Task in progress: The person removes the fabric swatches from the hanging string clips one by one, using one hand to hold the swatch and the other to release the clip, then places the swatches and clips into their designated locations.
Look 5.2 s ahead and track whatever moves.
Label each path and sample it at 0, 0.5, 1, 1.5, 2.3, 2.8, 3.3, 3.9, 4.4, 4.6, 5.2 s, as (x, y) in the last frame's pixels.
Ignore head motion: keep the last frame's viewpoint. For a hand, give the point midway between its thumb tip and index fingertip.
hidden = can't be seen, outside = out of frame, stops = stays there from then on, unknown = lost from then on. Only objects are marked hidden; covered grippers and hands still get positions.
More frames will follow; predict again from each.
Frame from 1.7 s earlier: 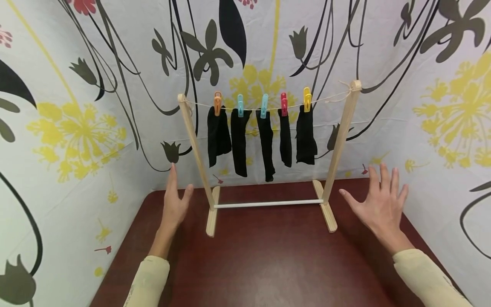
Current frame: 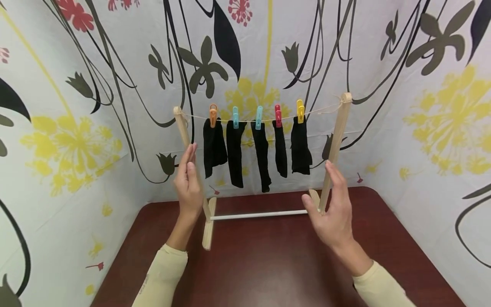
left hand: (196, 153) (204, 143) (210, 143) (221, 146) stops
right hand: (321, 179) (296, 188) (276, 176) (259, 159) (238, 117) (224, 92) (213, 103) (212, 115) (213, 113) stops

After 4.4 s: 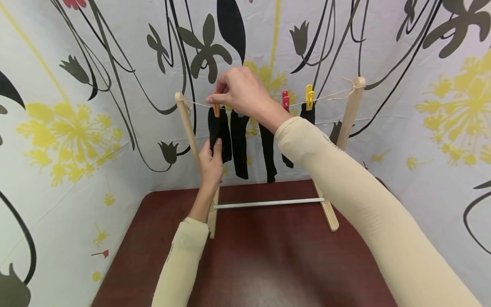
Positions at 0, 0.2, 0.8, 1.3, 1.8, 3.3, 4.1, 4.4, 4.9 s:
black fabric swatch: (219, 134) (220, 133) (221, 135) (222, 137) (222, 141) (219, 160) (202, 177) (201, 182) (199, 187)
orange clothespin: (217, 107) (218, 106) (218, 107) (219, 108) (219, 107) (220, 105) (220, 101) (220, 99) (230, 112)
left hand: (226, 137) (226, 138) (225, 138) (227, 140) (226, 144) (223, 163) (206, 182) (205, 187) (202, 187)
right hand: (216, 101) (217, 99) (218, 98) (218, 98) (220, 97) (218, 96) (218, 91) (218, 90) (231, 105)

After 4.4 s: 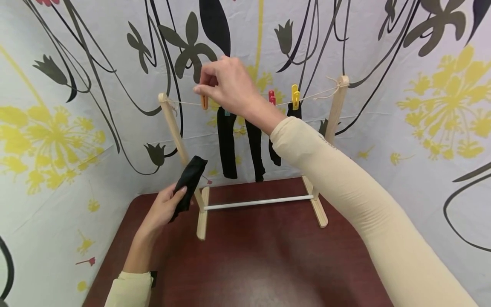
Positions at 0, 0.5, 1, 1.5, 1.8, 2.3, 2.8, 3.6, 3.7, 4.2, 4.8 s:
black fabric swatch: (189, 183) (187, 189) (185, 190) (182, 198) (177, 205) (172, 210) (167, 225) (165, 252) (165, 255) (166, 260) (167, 261)
orange clothespin: (205, 100) (216, 112) (232, 137) (259, 167) (273, 178) (293, 194) (300, 209) (308, 224) (309, 225) (312, 230) (310, 234)
left hand: (193, 188) (190, 188) (187, 191) (181, 196) (180, 202) (172, 208) (168, 223) (169, 243) (170, 248) (165, 257) (166, 261)
right hand: (203, 90) (216, 106) (231, 136) (259, 172) (273, 187) (294, 202) (302, 217) (310, 232) (312, 234) (314, 238) (312, 242)

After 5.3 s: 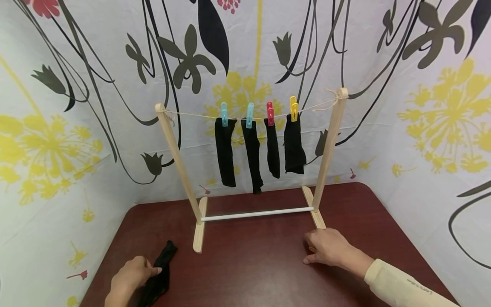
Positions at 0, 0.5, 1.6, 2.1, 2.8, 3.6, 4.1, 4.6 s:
left hand: (160, 273) (162, 260) (153, 221) (156, 211) (191, 188) (200, 159) (209, 142) (223, 139)
right hand: (314, 257) (312, 255) (305, 216) (313, 199) (307, 182) (293, 150) (263, 126) (242, 108)

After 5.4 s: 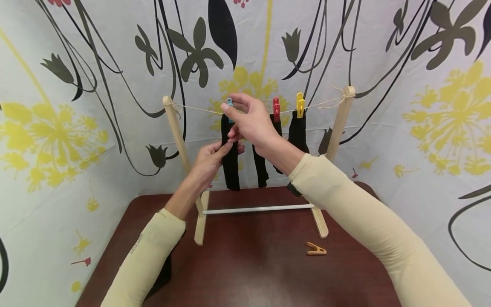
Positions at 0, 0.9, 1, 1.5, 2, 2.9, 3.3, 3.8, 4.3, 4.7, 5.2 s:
black fabric swatch: (230, 155) (231, 155) (231, 156) (231, 157) (230, 158) (223, 187) (215, 190) (206, 200) (190, 212) (181, 220) (172, 240)
light blue clothespin: (230, 109) (232, 114) (232, 115) (232, 117) (233, 115) (236, 107) (239, 109) (260, 130) (290, 169) (302, 184) (313, 209)
left hand: (239, 142) (242, 145) (241, 145) (242, 147) (240, 150) (235, 169) (226, 175) (216, 187) (198, 196) (185, 199) (181, 217)
right hand: (229, 99) (231, 103) (230, 103) (230, 104) (233, 101) (237, 92) (239, 96) (261, 123) (292, 163) (305, 180) (314, 205)

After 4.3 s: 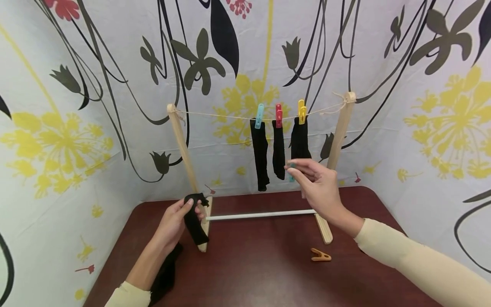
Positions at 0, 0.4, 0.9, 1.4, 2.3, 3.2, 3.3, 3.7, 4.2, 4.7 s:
black fabric swatch: (193, 217) (186, 224) (175, 244) (175, 258) (172, 262) (175, 261) (175, 262) (175, 263) (179, 256) (179, 256)
light blue clothespin: (292, 173) (304, 188) (316, 214) (321, 224) (325, 234) (336, 244) (337, 246) (342, 254) (342, 257) (343, 260)
left hand: (202, 201) (188, 205) (185, 222) (185, 242) (180, 251) (179, 260) (181, 257) (177, 248) (174, 246) (175, 239)
right hand: (293, 167) (307, 184) (317, 209) (322, 220) (323, 230) (331, 243) (331, 245) (335, 253) (334, 258) (335, 262)

